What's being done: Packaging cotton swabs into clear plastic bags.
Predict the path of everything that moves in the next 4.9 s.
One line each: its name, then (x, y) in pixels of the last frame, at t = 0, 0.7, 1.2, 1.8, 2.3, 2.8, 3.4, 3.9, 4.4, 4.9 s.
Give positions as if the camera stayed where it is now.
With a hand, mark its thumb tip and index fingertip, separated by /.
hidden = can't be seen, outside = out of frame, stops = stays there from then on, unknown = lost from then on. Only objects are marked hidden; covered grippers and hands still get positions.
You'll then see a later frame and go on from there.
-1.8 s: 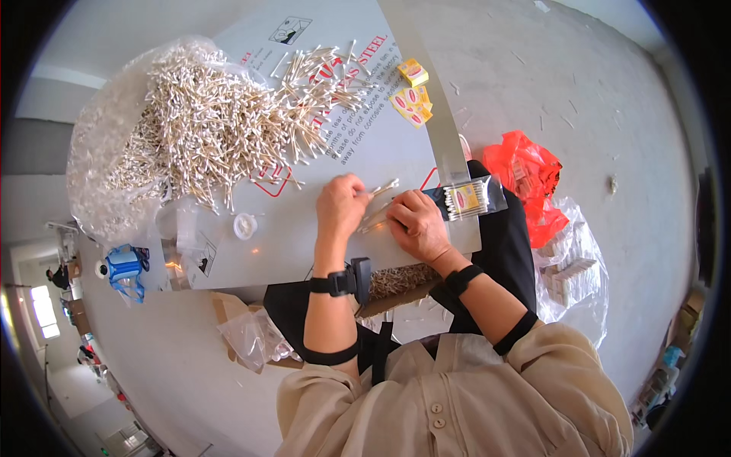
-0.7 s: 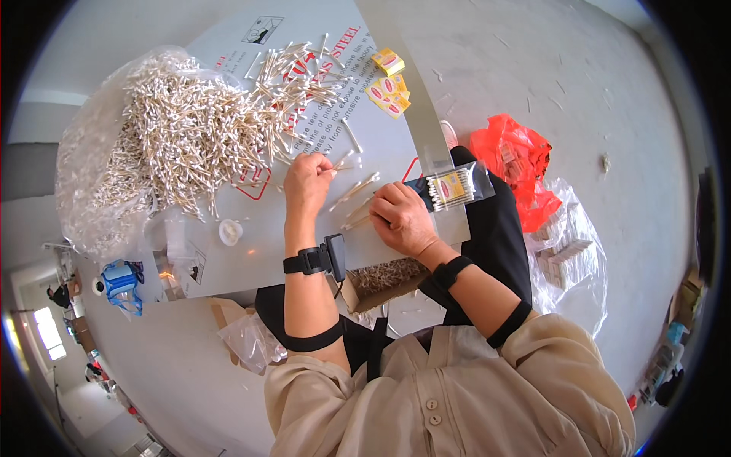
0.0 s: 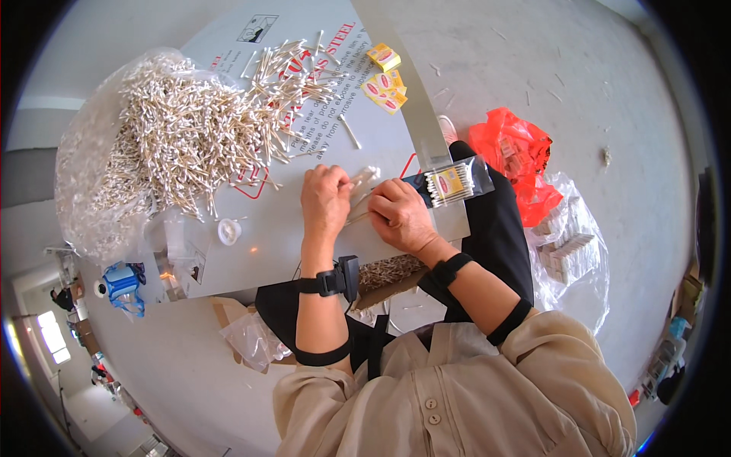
single cotton swab: (349, 131) (349, 131) (338, 169) hidden hidden hidden hidden hidden hidden hidden
few cotton swabs: hidden hidden hidden hidden hidden (280, 134) (333, 154) (343, 158) (343, 154) (341, 152)
left hand: (346, 187)/(341, 181) (366, 142)/(368, 133) (334, 169)/(334, 162) (316, 153)/(317, 151) (341, 216)/(338, 214) (294, 138)/(275, 147) (323, 153)/(321, 148) (330, 163)/(328, 159) (328, 158)/(326, 156) (313, 173)/(312, 170)

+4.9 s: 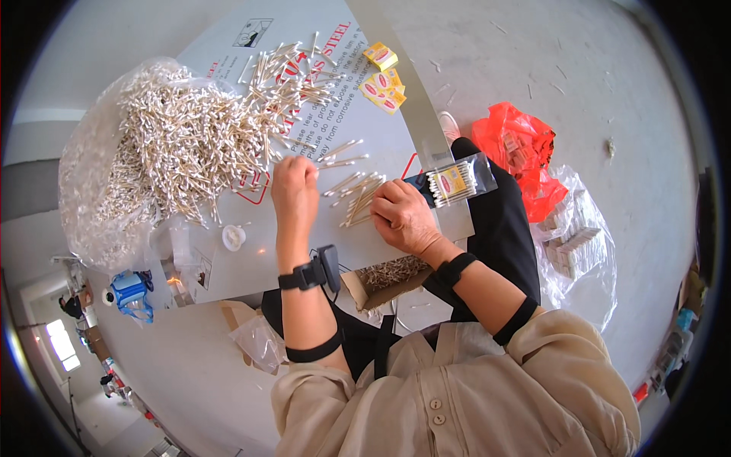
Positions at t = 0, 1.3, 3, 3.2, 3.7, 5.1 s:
row of cotton swabs: (361, 197) (365, 193) (367, 198) (371, 196) (377, 195) (371, 193)
left hand: (315, 176)/(313, 173) (364, 217)/(361, 215) (339, 198)/(315, 176) (337, 196)/(319, 173) (354, 205)/(328, 176) (339, 183)/(324, 158)
right hand: (380, 215)/(380, 212) (388, 210)/(390, 206) (391, 172)/(382, 153) (393, 169)/(383, 151) (398, 183)/(395, 167) (385, 169)/(383, 149)

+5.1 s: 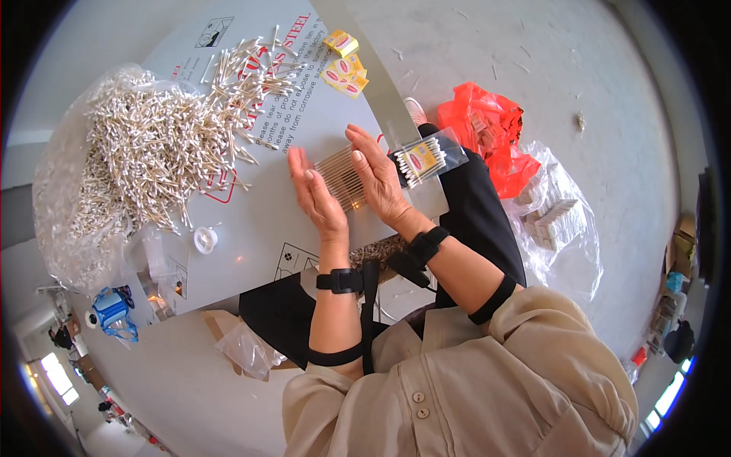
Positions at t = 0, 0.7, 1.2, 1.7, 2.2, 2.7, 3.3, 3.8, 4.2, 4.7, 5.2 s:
row of cotton swabs: (340, 178) (345, 178) (347, 174) (346, 173) (347, 174) (348, 176) (348, 179) (350, 183) (350, 186) (349, 185) (357, 186)
small bunch of cotton swabs: hidden hidden hidden hidden hidden (338, 159) (337, 159) (337, 158) (336, 160) (335, 159) (328, 145)
left hand: (307, 170)/(291, 148) (310, 196)/(283, 172) (370, 216)/(339, 177) unknown
right hand: (353, 153)/(350, 134) (379, 155)/(372, 143) (380, 189)/(381, 188) (378, 189)/(378, 188) (376, 191)/(376, 183) (374, 180)/(373, 173) (369, 178)/(370, 176) (363, 169)/(364, 170) (360, 164)/(361, 164) (358, 167)/(359, 169) (347, 144)/(349, 139)

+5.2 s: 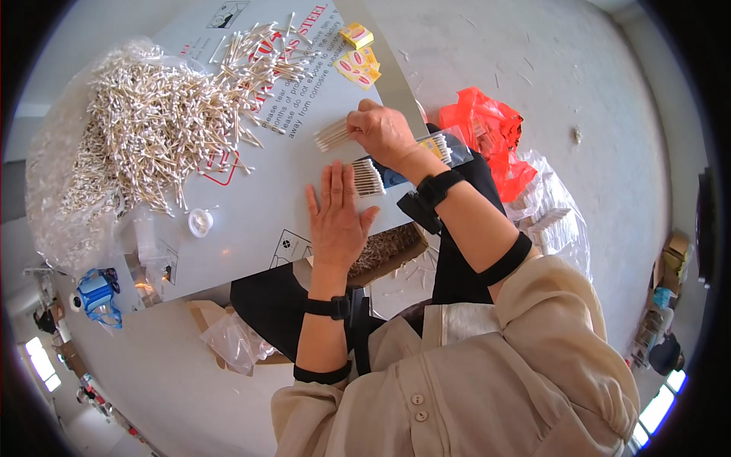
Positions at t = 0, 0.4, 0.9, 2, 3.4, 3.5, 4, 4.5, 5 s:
row of cotton swabs: (359, 178) (360, 178) (361, 175) (376, 168) (393, 162) (394, 162) (387, 163) (388, 163) (398, 161)
clear plastic bag with yellow label: (442, 150) (436, 151) (439, 151) (436, 153) (425, 156) stops
dark flat card: (391, 174) (384, 164) (383, 161) (388, 164) (362, 168) stops
left hand: (372, 207)/(345, 167) (372, 206)/(345, 167) (375, 207)/(344, 169) (395, 202)/(362, 164) (410, 195)/(380, 156) (411, 194)/(381, 155) (388, 191)/(387, 179) (386, 186)/(387, 186) (395, 175)/(385, 161)
right hand: (352, 136)/(354, 131) (377, 198)/(360, 168) (380, 189)/(362, 168) (394, 204)/(383, 163) (414, 173)/(415, 133) (415, 173)/(415, 133) (413, 174)/(413, 134) (412, 174)/(412, 134) (418, 164)/(424, 127)

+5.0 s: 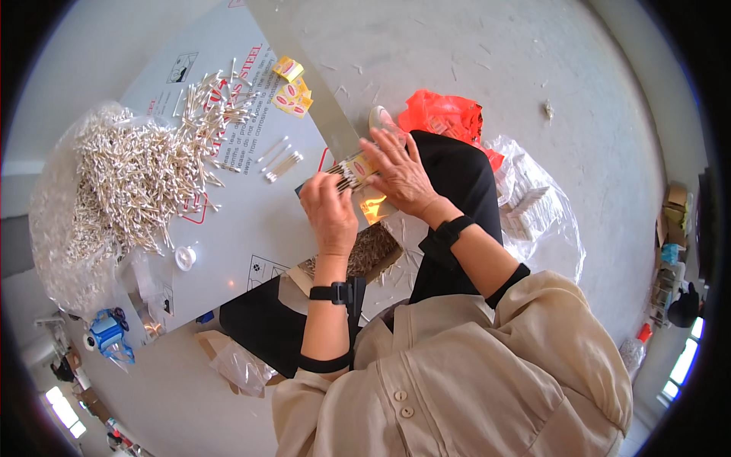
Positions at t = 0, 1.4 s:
row of cotton swabs: (345, 176) (362, 173)
clear plastic bag with yellow label: (365, 166) (384, 159)
left hand: (344, 189)/(333, 178) (275, 177)/(262, 160)
right hand: (370, 174)/(369, 138) (347, 166)/(345, 154)

